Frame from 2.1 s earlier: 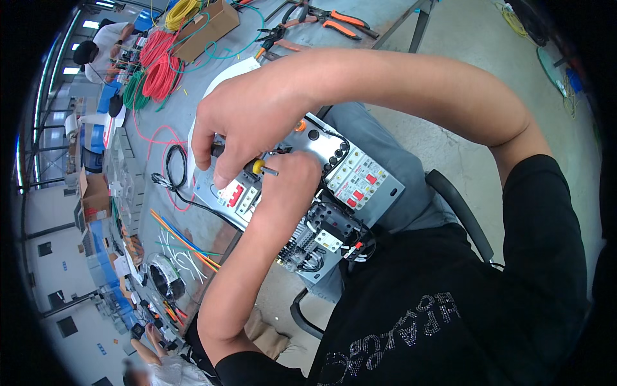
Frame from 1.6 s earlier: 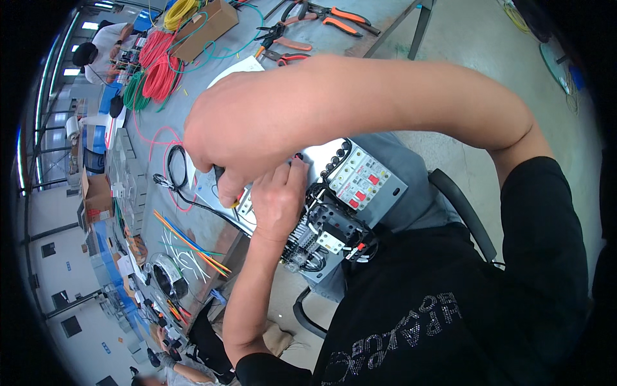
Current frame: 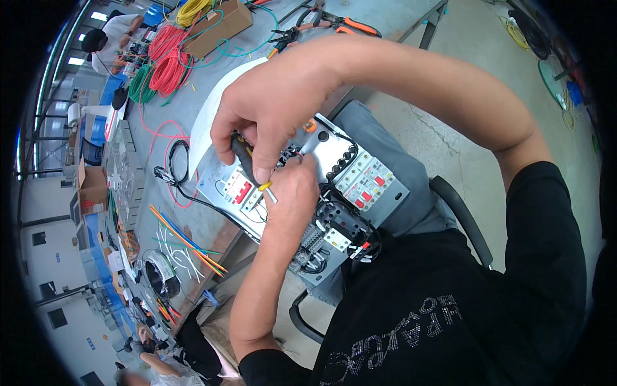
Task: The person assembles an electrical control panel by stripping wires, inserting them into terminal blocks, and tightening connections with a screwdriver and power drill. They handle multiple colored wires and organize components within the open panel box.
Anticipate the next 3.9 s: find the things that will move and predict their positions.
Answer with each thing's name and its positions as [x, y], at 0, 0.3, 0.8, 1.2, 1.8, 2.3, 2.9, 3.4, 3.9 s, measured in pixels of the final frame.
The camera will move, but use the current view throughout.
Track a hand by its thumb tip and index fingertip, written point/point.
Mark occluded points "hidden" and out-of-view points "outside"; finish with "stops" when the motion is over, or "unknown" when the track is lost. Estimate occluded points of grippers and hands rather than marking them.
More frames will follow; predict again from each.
black and yellow T-handle hex wrench: [249, 164] [252, 163] [257, 163] [261, 162] [263, 154] [287, 146] [227, 145] [260, 154] [250, 153]
left hand: [312, 167]/[304, 172] [310, 167]/[307, 169] [308, 170]/[308, 170] [313, 166]/[313, 167] [321, 166]/[323, 169] [315, 167]/[316, 167] [309, 170]/[308, 169] [312, 188]/[310, 166] [305, 186]/[311, 161]
right hand: [260, 177]/[249, 161] [243, 168]/[234, 150] [254, 156]/[246, 128] [276, 171]/[261, 148] [283, 167]/[250, 148] [255, 154]/[250, 133] [243, 157]/[230, 140] [291, 176]/[234, 154] [264, 169]/[229, 130]

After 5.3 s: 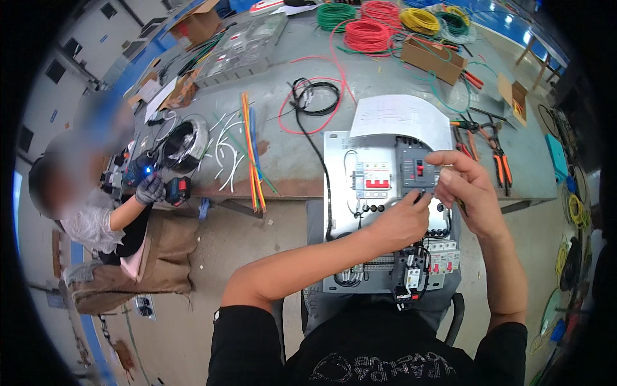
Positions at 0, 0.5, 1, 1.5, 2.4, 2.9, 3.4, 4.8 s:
black and yellow T-handle hex wrench: [457, 201] [457, 203] [453, 198] [442, 201] [438, 200] [447, 201] stops
right hand: [445, 173]/[428, 163] [454, 171]/[450, 158] [463, 170]/[462, 160] [454, 200]/[449, 199] [462, 251]/[436, 204] [461, 243]/[441, 208] [460, 245]/[446, 211] [444, 247]/[452, 211]

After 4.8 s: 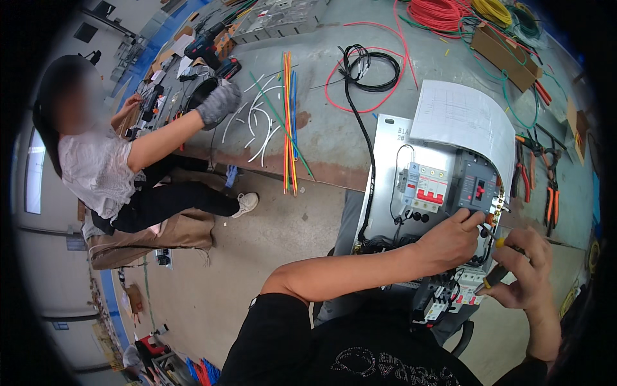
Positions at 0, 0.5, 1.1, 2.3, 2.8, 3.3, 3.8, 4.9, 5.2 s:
black and yellow T-handle hex wrench: [504, 253] [504, 255] [507, 247] [537, 149] stops
left hand: [466, 247]/[462, 239] [466, 247]/[461, 241] [461, 241]/[463, 236] [433, 238]/[432, 227] [441, 234]/[435, 230] [442, 235]/[433, 233] [434, 233]/[430, 230] [310, 155]/[293, 160] [299, 164]/[291, 156]
right hand: [478, 291]/[499, 256] [474, 286]/[502, 250] [491, 263]/[523, 201] [537, 161]/[551, 155] [461, 238]/[465, 239] [457, 237]/[462, 237] [461, 244]/[466, 241] [485, 253]/[486, 257] [487, 252]/[486, 259]

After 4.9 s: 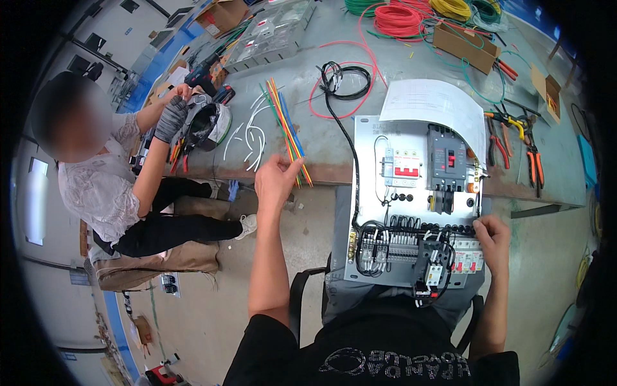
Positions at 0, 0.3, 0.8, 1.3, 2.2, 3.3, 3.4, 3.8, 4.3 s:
pair of blue wires: [289, 122] [289, 122] [289, 122] [289, 122] [289, 122] [289, 114] [290, 114] [286, 68] [417, 135]
bunch of yellow, red and green wires: [287, 133] [288, 135] [288, 138] [289, 137] [295, 137] [301, 139] stops
left hand: [301, 161]/[287, 168] [292, 171]/[285, 167] [302, 178]/[307, 186] [311, 182]/[317, 185] [321, 184]/[327, 185] [303, 148]/[301, 144] [305, 144]/[305, 142] [249, 49]/[251, 50] outside/[357, 6]
right hand: [477, 225]/[479, 230] [479, 224]/[480, 231] [479, 225]/[480, 229] [479, 223]/[479, 229] [478, 225]/[479, 229] [479, 228]/[479, 229] [479, 228]/[479, 230] [485, 227]/[486, 229] [454, 165]/[435, 147]

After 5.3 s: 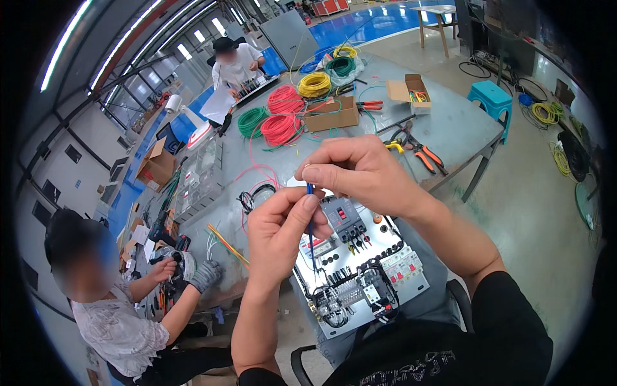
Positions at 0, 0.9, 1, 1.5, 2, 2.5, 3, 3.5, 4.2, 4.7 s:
pair of blue wires: [310, 224] [334, 223] [335, 224] [341, 230] [313, 235] [333, 226] [363, 211] [419, 232] [385, 208] [382, 205]
left hand: [309, 199]/[321, 195] [330, 231]/[329, 216] [331, 232]/[330, 218] [335, 236]/[338, 221] [333, 245]/[338, 230] [349, 234]/[351, 222] [358, 217]/[362, 204] [414, 241]/[421, 226] [387, 219]/[386, 216] [383, 217]/[381, 215]
right hand: [312, 175]/[303, 175] [341, 206]/[328, 225] [343, 206]/[329, 226] [354, 205]/[336, 225] [359, 223]/[348, 245] [367, 209]/[362, 227] [384, 189]/[370, 198] [459, 229]/[445, 228] [383, 181]/[389, 195] [378, 181]/[384, 193]

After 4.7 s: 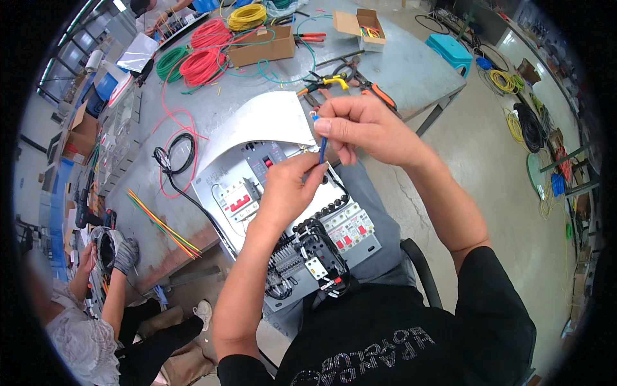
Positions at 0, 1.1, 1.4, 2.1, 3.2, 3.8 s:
pair of blue wires: [322, 154] [318, 170] [317, 171] [316, 170] hidden hidden
white wiring diagram sheet: [260, 122] [250, 121] [255, 117] [245, 118] [216, 162] [216, 162]
left hand: [323, 168]/[320, 165] [281, 142]/[280, 136] [279, 139]/[272, 139] [302, 139]/[308, 135] [283, 184]/[289, 173] [288, 187]/[291, 182]
right hand: [318, 124]/[326, 140] [317, 174]/[323, 179] [318, 176]/[330, 176] [315, 176]/[324, 172] [293, 192]/[299, 183] [298, 194]/[304, 193]

